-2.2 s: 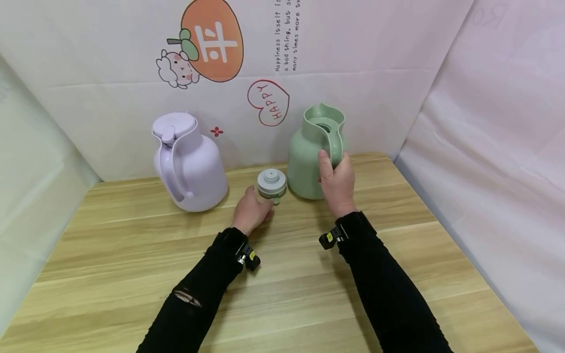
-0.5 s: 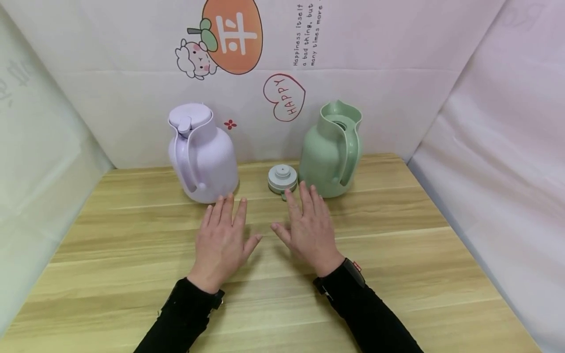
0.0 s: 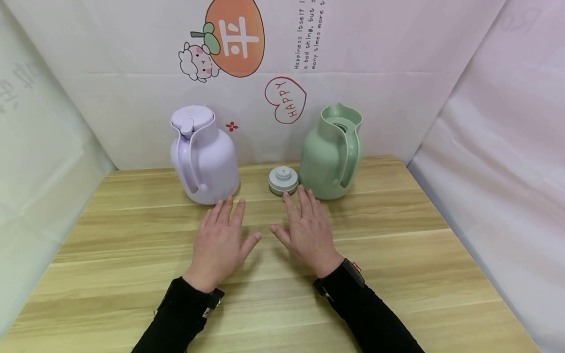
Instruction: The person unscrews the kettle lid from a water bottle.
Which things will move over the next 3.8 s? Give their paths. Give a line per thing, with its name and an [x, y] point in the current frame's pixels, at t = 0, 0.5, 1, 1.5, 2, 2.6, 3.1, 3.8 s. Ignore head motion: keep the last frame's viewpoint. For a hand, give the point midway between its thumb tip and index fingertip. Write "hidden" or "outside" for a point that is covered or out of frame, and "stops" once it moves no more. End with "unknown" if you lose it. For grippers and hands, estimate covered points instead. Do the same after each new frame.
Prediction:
left hand: [256, 217] [241, 206] [183, 176] [146, 162] [150, 160] [161, 156] [179, 156] [183, 153]
right hand: [285, 209] [275, 197] [262, 181] [255, 163] [248, 152] [242, 146] [240, 148] [237, 149]

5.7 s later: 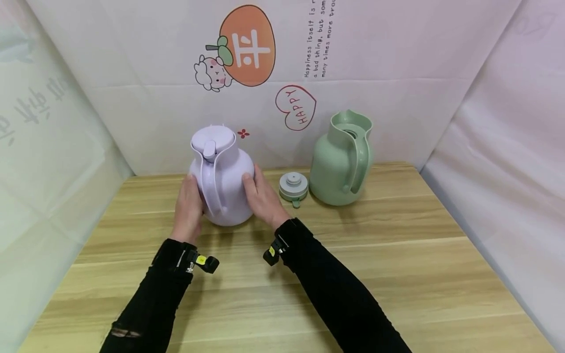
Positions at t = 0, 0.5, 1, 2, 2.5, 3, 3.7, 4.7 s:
purple kettle: [222, 182] [225, 188] [229, 193] [233, 199] stops
purple kettle lid: [213, 139] [216, 144] [220, 149] [225, 153] stops
left hand: [201, 174] [204, 180] [207, 184] [209, 188] [209, 191] [210, 191] [209, 192] [197, 193]
right hand: [253, 165] [260, 170] [262, 174] [267, 180] [270, 182] [271, 183] unknown

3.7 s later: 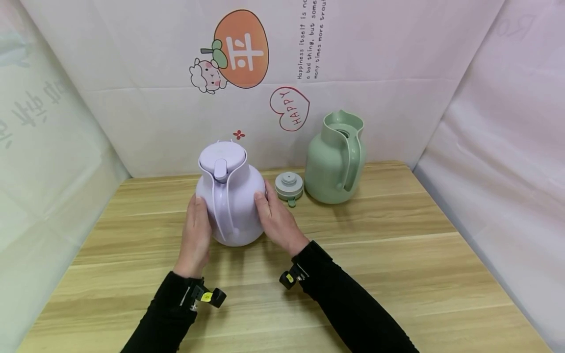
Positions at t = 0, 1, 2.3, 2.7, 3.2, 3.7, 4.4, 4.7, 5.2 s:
left hand: [205, 192] [193, 192] [224, 214] [232, 214] [235, 209] [238, 211] stops

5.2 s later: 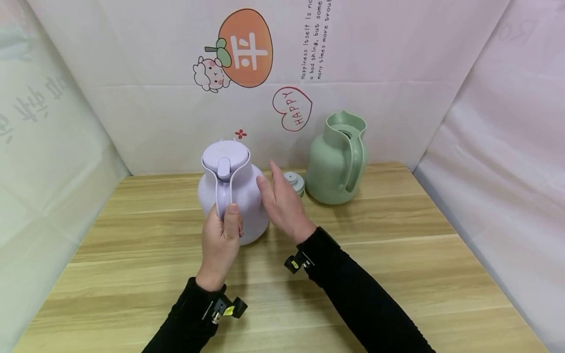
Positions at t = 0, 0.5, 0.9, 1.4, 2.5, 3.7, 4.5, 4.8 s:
purple kettle lid: [225, 155] [225, 155] [223, 153] [214, 152] [208, 155] stops
right hand: [271, 167] [258, 145] [232, 140] [216, 143] [217, 165] stops

